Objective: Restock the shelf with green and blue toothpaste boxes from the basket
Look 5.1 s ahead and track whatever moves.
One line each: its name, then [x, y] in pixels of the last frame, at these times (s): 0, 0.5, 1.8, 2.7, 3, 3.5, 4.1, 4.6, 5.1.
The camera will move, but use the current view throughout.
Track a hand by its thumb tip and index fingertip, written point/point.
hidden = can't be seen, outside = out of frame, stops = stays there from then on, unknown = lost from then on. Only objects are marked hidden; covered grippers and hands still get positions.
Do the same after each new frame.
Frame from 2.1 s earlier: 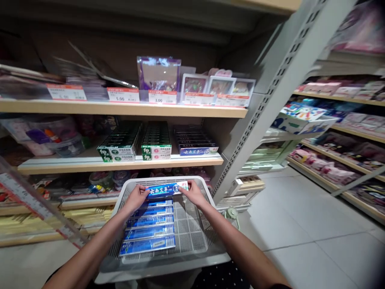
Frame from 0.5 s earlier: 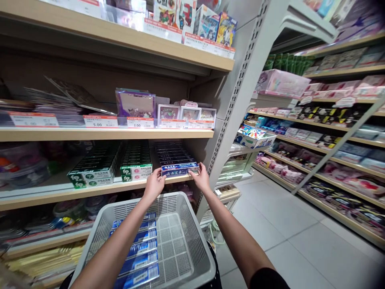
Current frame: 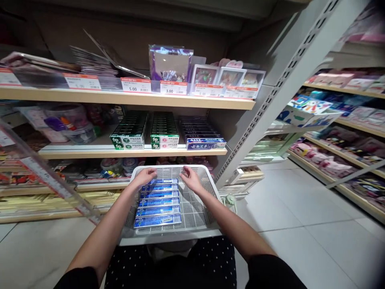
blue toothpaste box: [162, 182] [162, 183] [168, 178] [210, 135] [209, 135] [203, 131] stops
left hand: [158, 173]/[158, 171] [153, 183]/[150, 180] [156, 174]/[153, 176] [194, 136]/[191, 131] [193, 135]/[194, 131] [191, 130]/[190, 127] [192, 132]/[189, 128] [167, 165]/[170, 160] [159, 202]/[155, 190]
right hand: [180, 174]/[182, 166] [173, 188]/[172, 181] [178, 179]/[184, 175] [221, 138]/[233, 129] [219, 138]/[228, 128] [215, 133]/[224, 125] [214, 134]/[226, 123] [190, 171]/[194, 155] [175, 206]/[174, 185]

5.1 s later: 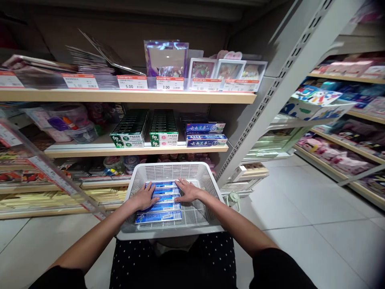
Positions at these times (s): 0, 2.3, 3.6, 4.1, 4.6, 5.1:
blue toothpaste box: [162, 185] [174, 179] [205, 131] stops
left hand: [160, 199]/[156, 187] [163, 178]/[156, 175] [192, 130]/[189, 130] [193, 129]/[188, 130] [182, 164]/[185, 152] [158, 197]/[157, 190]
right hand: [175, 203]/[174, 182] [185, 179]/[188, 177] [218, 130]/[225, 122] [218, 129]/[226, 121] [197, 162]/[201, 146] [171, 224]/[158, 193]

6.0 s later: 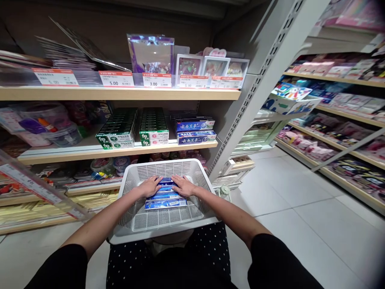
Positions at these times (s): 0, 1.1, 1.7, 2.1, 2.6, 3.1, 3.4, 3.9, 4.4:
blue toothpaste box: [165, 181] [165, 181] [166, 179] [167, 176] [195, 131] [196, 130] [194, 130] [195, 128] [196, 126]
right hand: [172, 189]/[170, 178] [178, 177]/[181, 174] [178, 177]/[181, 175] [179, 174]/[183, 171] [207, 134]/[216, 128] [209, 130]/[217, 122] [207, 127]/[215, 121] [207, 126]/[216, 119] [195, 155]/[194, 144]

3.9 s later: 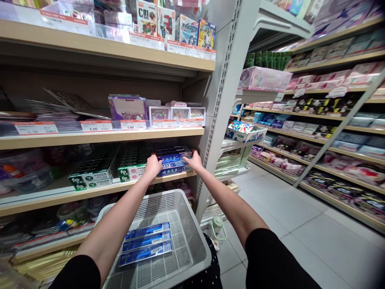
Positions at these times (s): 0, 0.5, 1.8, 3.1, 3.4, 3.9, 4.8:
blue toothpaste box: [147, 230] [147, 230] [149, 224] [148, 221] [151, 204] [175, 161] [174, 159]
left hand: [161, 161]/[157, 159] [150, 201]/[153, 196] [130, 235]/[135, 221] [133, 225]/[128, 222] [137, 209]/[130, 205] [159, 166]/[155, 162] [161, 160]/[158, 158]
right hand: [184, 157]/[190, 150] [172, 187]/[170, 176] [162, 223]/[161, 215] [160, 216]/[165, 210] [164, 202]/[171, 194] [186, 162]/[192, 153] [185, 157]/[190, 150]

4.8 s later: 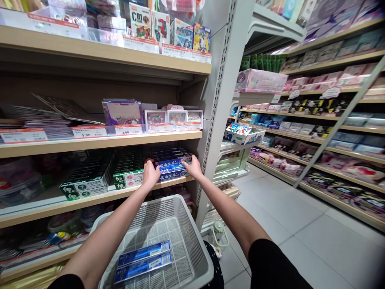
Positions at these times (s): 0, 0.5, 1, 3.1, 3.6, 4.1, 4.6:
blue toothpaste box: [144, 252] [144, 252] [144, 252] [146, 224] [172, 167] stops
left hand: [158, 165]/[155, 162] [157, 172]/[155, 162] [142, 243]/[148, 228] [130, 229]/[126, 222] [155, 173]/[153, 164] [157, 169]/[157, 162] [157, 166]/[156, 161]
right hand: [183, 161]/[188, 153] [183, 164]/[192, 152] [163, 247]/[157, 220] [164, 219]/[167, 211] [187, 167]/[189, 158] [187, 164]/[191, 155] [186, 162]/[189, 154]

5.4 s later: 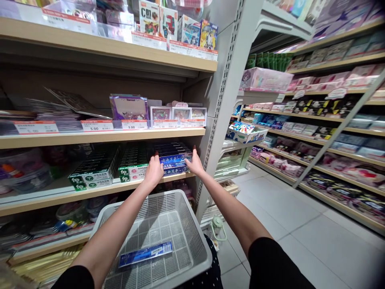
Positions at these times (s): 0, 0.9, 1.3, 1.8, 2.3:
blue toothpaste box: [146, 254] [147, 253] [147, 248] [147, 242] [145, 247]
left hand: [162, 163]/[159, 155] [123, 272]/[134, 252] [126, 256]/[135, 243] unknown
right hand: [186, 159]/[195, 146] [172, 261]/[164, 248] [165, 246]/[165, 238] [162, 235]/[166, 233] [160, 235]/[163, 238]

